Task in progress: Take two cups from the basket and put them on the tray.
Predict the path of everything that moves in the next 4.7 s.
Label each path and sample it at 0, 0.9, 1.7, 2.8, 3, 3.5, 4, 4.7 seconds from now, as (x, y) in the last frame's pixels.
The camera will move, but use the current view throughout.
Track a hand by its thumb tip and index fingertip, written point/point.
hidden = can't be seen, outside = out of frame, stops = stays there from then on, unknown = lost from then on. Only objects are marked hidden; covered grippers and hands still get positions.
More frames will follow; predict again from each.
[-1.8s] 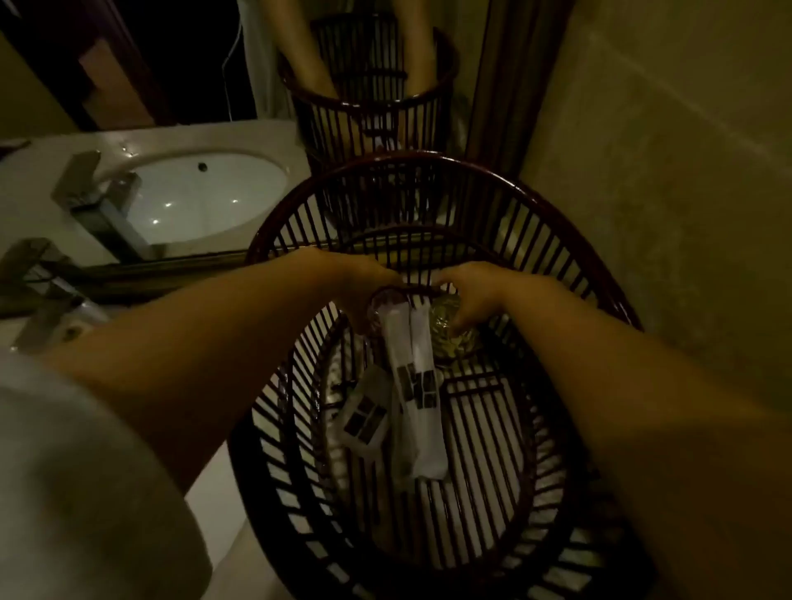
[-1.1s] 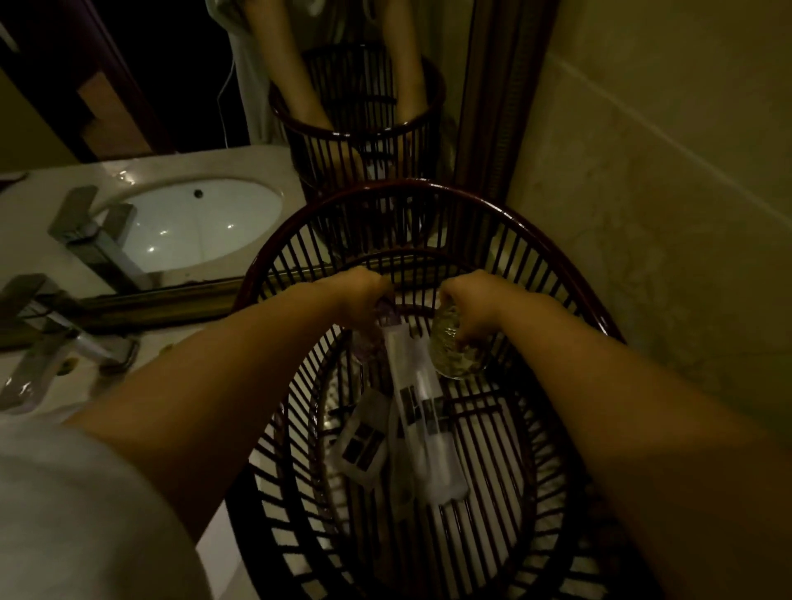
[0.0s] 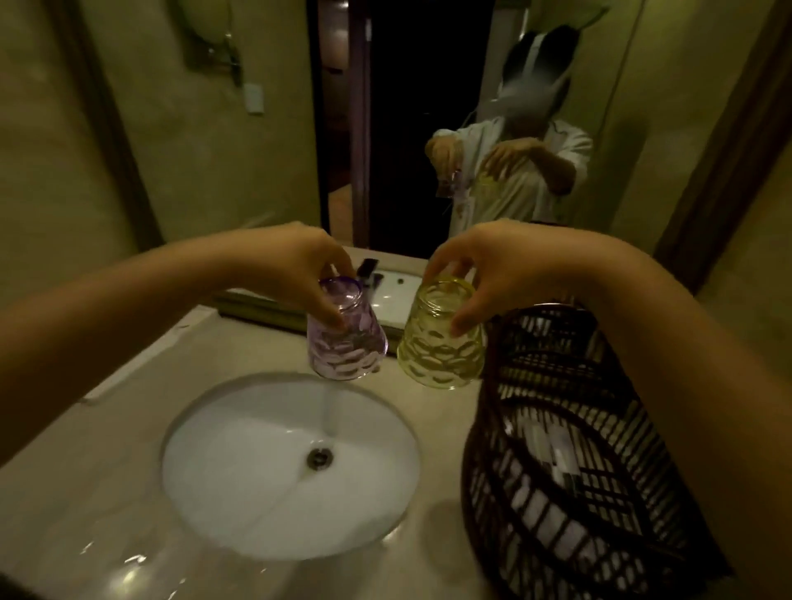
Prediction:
purple glass cup: (345, 329) outside (53, 292) (155, 310) (159, 311) (158, 310) (159, 312) (165, 311)
yellow glass cup: (442, 334) (89, 358) (130, 313) (180, 312) (180, 313) stops
left hand: (345, 325)/(356, 285) outside (36, 284)/(45, 263) (146, 301)/(150, 285) (151, 300)/(155, 284) (152, 303)/(147, 278) (146, 312)/(141, 295) (126, 313)/(126, 295)
right hand: (444, 334)/(417, 282) (52, 355)/(53, 311) (101, 308)/(125, 283) (164, 302)/(184, 290) (164, 303)/(185, 290) (164, 307)/(192, 285) (164, 313)/(192, 301) (152, 311)/(181, 300)

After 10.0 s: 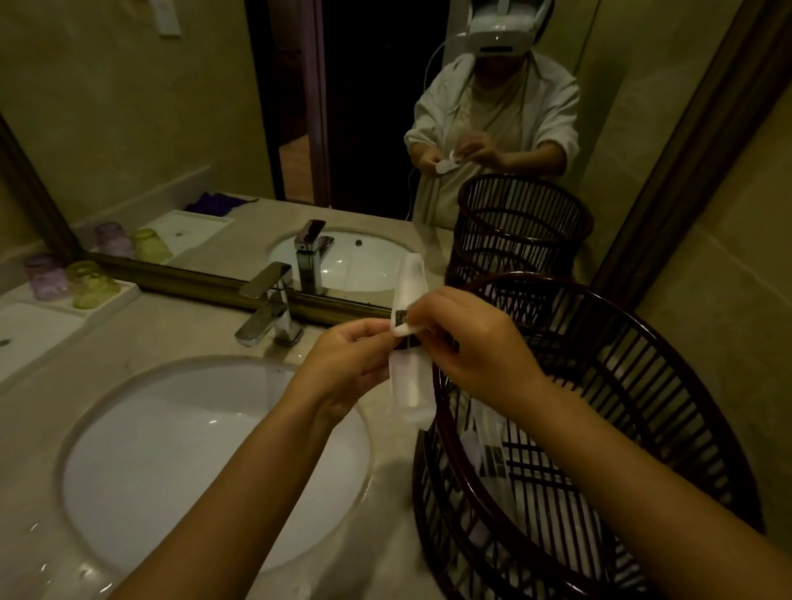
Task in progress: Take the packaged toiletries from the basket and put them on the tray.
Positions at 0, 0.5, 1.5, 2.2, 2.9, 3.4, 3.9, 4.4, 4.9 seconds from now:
long toothbrush packet: (410, 334) (391, 332) (357, 360) (352, 362) (379, 339) (349, 349) (355, 350) (344, 361) (341, 371)
long toothbrush packet: (493, 460) (493, 460) (486, 464) (478, 456) (447, 310) (385, 345) (380, 346) (359, 357) (350, 368)
long white comb packet: hidden hidden hidden hidden (447, 282) (382, 328) (373, 334) (350, 346) (339, 361)
small round white soap: (406, 329) (400, 337) (359, 375) (353, 378) (390, 352) hidden hidden hidden hidden
left hand: (402, 333)/(406, 324) (391, 339)/(397, 327) (352, 378)/(357, 367) (346, 383)/(350, 370) (381, 354)/(383, 342) (379, 346)/(385, 344) (377, 357)/(379, 347) (354, 366)/(354, 357) (343, 382)/(345, 375)
right hand: (417, 329)/(411, 321) (440, 332)/(414, 317) (479, 463)/(496, 455) (475, 448)/(481, 442) (447, 299)/(433, 279) (391, 325)/(390, 311) (379, 335)/(388, 314) (486, 334)/(485, 335) (454, 446)/(482, 453)

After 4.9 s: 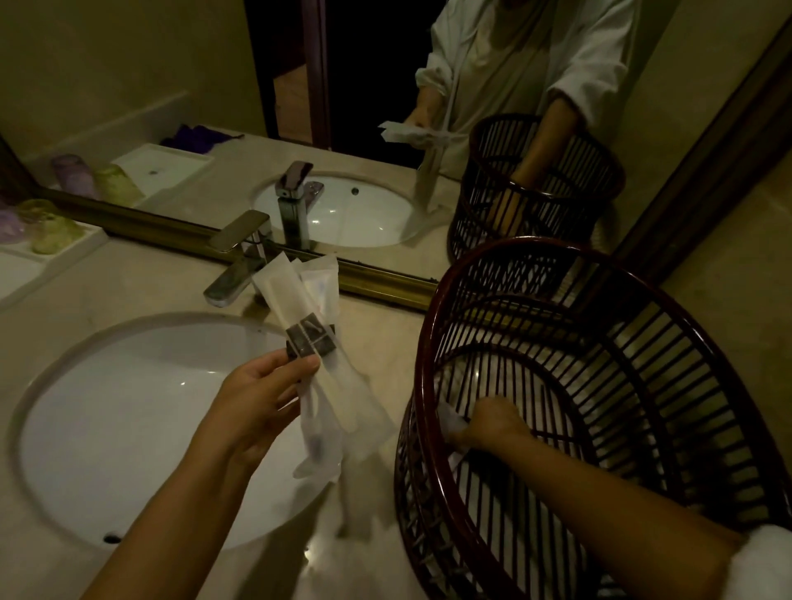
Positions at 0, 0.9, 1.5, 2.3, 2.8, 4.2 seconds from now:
long toothbrush packet: (301, 359) (290, 381) (66, 489) outside outside outside
long toothbrush packet: (322, 346) (312, 366) (103, 449) outside outside outside
long white comb packet: (311, 336) (299, 361) (36, 466) outside outside outside
small rectangular toiletry sachet: (453, 429) (576, 247) outside outside outside outside
left hand: (313, 361)/(319, 352) (306, 388)/(312, 375) (85, 483)/(114, 452) outside outside outside
right hand: (442, 423)/(472, 431) (569, 235)/(568, 224) (141, 450)/(149, 390) outside outside outside

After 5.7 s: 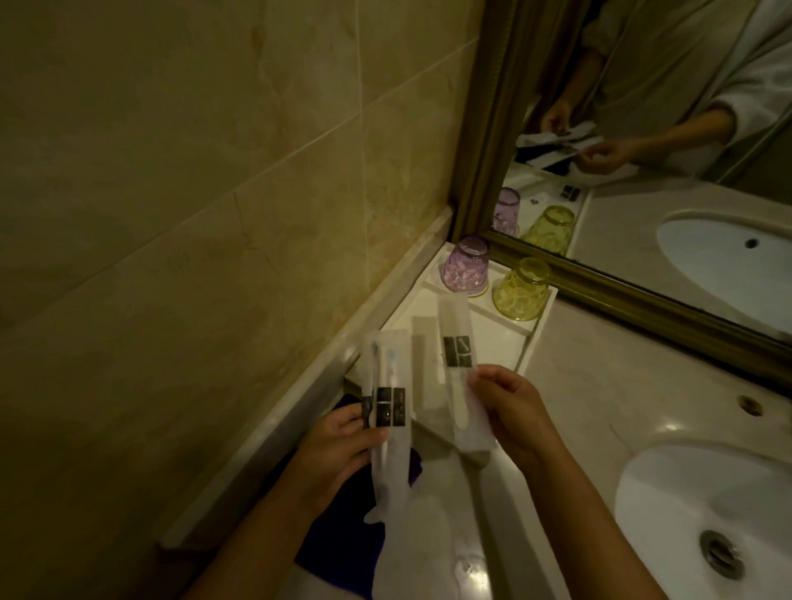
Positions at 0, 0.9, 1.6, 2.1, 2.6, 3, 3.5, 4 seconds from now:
long toothbrush packet: (371, 414) (353, 436) (361, 426) (392, 409) (376, 424) (371, 426) (386, 415) (418, 395)
long toothbrush packet: (391, 407) (374, 430) (383, 418) (426, 403) (429, 345) stops
long white comb packet: (459, 355) (419, 347) (402, 335) stops
small round white soap: hidden hidden hidden (398, 417) (385, 435) (379, 433) (394, 422) (483, 367)
left hand: (387, 431)/(389, 408) (370, 458)/(369, 431) (381, 442)/(380, 421) (396, 419)/(402, 405) (379, 437)/(383, 420) (373, 436)/(378, 420) (392, 424)/(393, 409) (409, 401)/(417, 393)
right hand: (468, 378)/(462, 376) (405, 372)/(417, 328) (394, 398)/(396, 404) (432, 403)/(435, 403) (427, 344)/(440, 348) (405, 379)/(426, 332) (408, 409)/(405, 406) (473, 376)/(474, 366)

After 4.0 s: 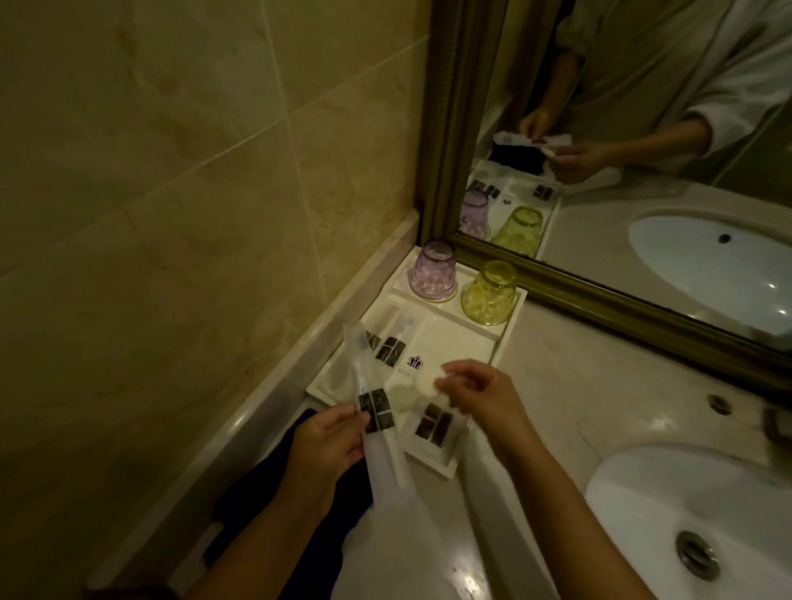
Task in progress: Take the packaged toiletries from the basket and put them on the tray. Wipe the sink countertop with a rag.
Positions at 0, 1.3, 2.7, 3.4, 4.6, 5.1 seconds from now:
long toothbrush packet: (375, 409) (380, 412) (422, 373) (404, 370) stops
small round white soap: (447, 376) (475, 351) hidden (474, 352) stops
dark purple rag: (291, 507) (291, 507) (291, 507) (291, 507) (299, 519) outside
left hand: (366, 416)/(374, 407) (374, 413)/(383, 412) (396, 445)/(392, 402) (390, 452)/(390, 391) (289, 525)/(308, 474) outside/(352, 582)
right hand: (433, 387)/(434, 376) (460, 371)/(463, 348) (432, 356)/(442, 338) (398, 367)/(395, 328) (303, 575)/(314, 527) outside/(387, 578)

